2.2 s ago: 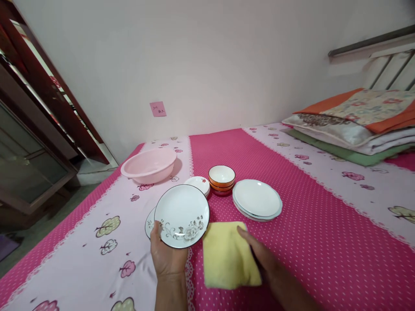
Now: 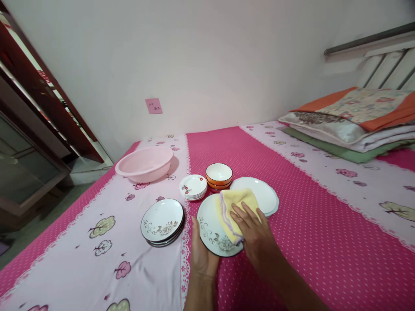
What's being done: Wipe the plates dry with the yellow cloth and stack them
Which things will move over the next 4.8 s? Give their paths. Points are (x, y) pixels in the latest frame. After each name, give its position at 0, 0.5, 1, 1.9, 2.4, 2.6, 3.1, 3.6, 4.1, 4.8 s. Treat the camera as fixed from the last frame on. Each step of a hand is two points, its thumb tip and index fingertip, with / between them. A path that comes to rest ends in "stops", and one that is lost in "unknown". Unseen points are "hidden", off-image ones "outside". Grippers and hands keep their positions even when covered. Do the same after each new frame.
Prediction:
white floral plate with dark rim: (221, 225) (217, 221) (223, 228) (229, 234) (207, 225) (212, 226) (227, 225) (222, 225) (231, 224) (221, 227)
yellow cloth: (237, 213) (213, 245) (237, 211) (223, 225) (224, 237) (223, 237) (259, 231) (261, 215) (225, 242) (245, 213)
left hand: (196, 216)/(214, 206) (188, 219)/(207, 213) (198, 216)/(216, 207) (201, 216)/(217, 211) (186, 217)/(203, 211) (191, 215)/(213, 209) (210, 221)/(209, 212) (214, 231)/(208, 209) (201, 232)/(202, 214) (216, 235)/(210, 210)
right hand: (248, 234)/(229, 213) (224, 269)/(199, 247) (244, 227)/(227, 210) (227, 244)/(211, 224) (233, 259)/(210, 235) (225, 252)/(209, 236) (248, 215)/(240, 207) (262, 206)/(257, 202) (220, 272)/(207, 236) (248, 223)/(244, 199)

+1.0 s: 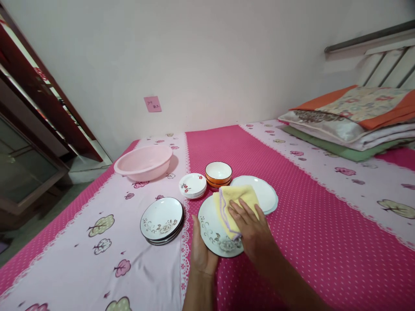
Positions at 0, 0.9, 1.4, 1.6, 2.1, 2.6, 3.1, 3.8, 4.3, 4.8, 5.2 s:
white floral plate with dark rim: (222, 225) (228, 232) (207, 223) (211, 224) (226, 223) (221, 223) (231, 221) (221, 225) (206, 217) (240, 224) (223, 224)
yellow cloth: (237, 209) (222, 223) (224, 234) (223, 235) (259, 229) (261, 213) (224, 240) (245, 211) (222, 237) (229, 223) (243, 208)
left hand: (197, 214)/(216, 205) (201, 214)/(217, 209) (186, 215)/(202, 209) (191, 213)/(213, 207) (209, 219)/(209, 210) (214, 228)/(208, 207) (201, 230)/(202, 212) (216, 233)/(210, 208) (179, 218)/(194, 205) (214, 221)/(224, 211) (198, 217)/(213, 206)
right hand: (244, 225)/(227, 208) (227, 242)/(211, 222) (233, 256)/(210, 233) (225, 250)/(208, 234) (248, 213)/(240, 205) (262, 203)/(257, 200) (219, 270)/(207, 234) (247, 220)/(244, 197) (221, 261)/(210, 233) (223, 244)/(215, 217) (251, 225)/(242, 200)

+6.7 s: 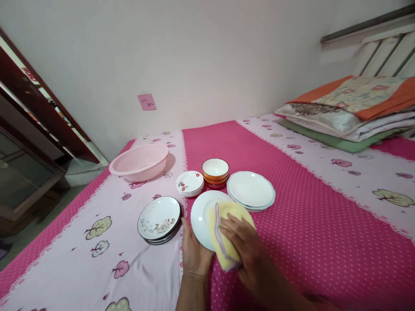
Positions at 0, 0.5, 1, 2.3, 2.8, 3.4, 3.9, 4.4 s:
white floral plate with dark rim: (214, 221) (232, 232) (213, 222) (221, 228) (205, 219) (207, 216) (222, 226) (212, 221)
yellow cloth: (230, 232) (231, 220) (240, 208) (232, 202) (219, 246) (206, 252) (246, 242) (219, 238)
left hand: (188, 217)/(207, 209) (207, 222)/(221, 215) (186, 218)/(198, 207) (196, 219)/(210, 211) (179, 218)/(194, 207) (185, 220)/(203, 212) (193, 217)/(207, 208) (202, 213)/(216, 207)
right hand: (237, 254)/(218, 228) (223, 241)/(212, 214) (241, 221)/(235, 199) (238, 214)/(233, 192) (226, 263)/(216, 245) (210, 268)/(203, 265) (250, 233)/(240, 216) (232, 254)/(221, 240)

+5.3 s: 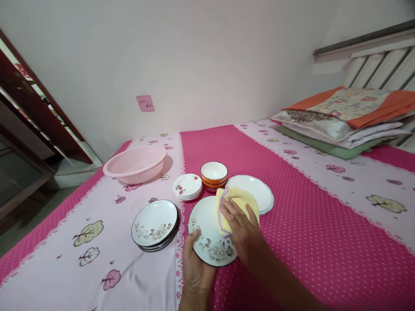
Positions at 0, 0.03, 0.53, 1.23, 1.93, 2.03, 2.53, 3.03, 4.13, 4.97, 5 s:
white floral plate with dark rim: (214, 231) (211, 229) (201, 222) (185, 222) (215, 226) (220, 224) (259, 196) (258, 195) (250, 192) stops
yellow cloth: (236, 210) (235, 210) (209, 260) (228, 257) (234, 255) stops
left hand: (200, 228)/(206, 217) (197, 228)/(202, 216) (187, 226)/(199, 216) (168, 227)/(169, 214) (200, 225)/(203, 212) (205, 224)/(207, 210) (225, 229)/(227, 220) stops
right hand: (235, 228)/(219, 207) (235, 230)/(219, 208) (204, 295)/(189, 267) (230, 222)/(225, 230) (238, 222)/(229, 222) (241, 218)/(235, 221) (274, 201)/(272, 208) (269, 201)/(270, 203) (265, 208)/(266, 199) (263, 206)/(270, 194) (265, 205)/(272, 193)

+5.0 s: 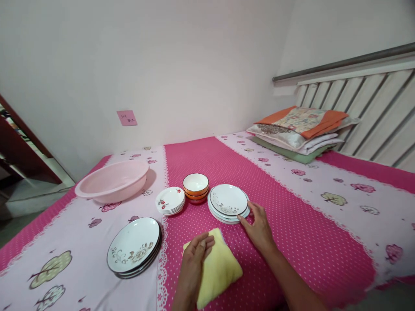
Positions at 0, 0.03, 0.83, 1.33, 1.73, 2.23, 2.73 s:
yellow cloth: (216, 267) (216, 267) (212, 270) (211, 265) (209, 260) stops
left hand: (205, 239)/(208, 235) (205, 239)/(208, 235) outside outside outside outside outside
right hand: (241, 213)/(247, 201) (242, 213)/(249, 201) (227, 266)/(227, 260) (225, 258)/(227, 259) (223, 253)/(224, 253) (221, 251)/(223, 248) (221, 252)/(222, 248)

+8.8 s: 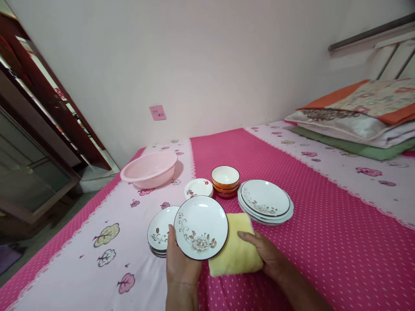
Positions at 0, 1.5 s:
yellow cloth: (236, 246) (251, 234)
right hand: (238, 233)/(230, 229) (252, 224)/(247, 214)

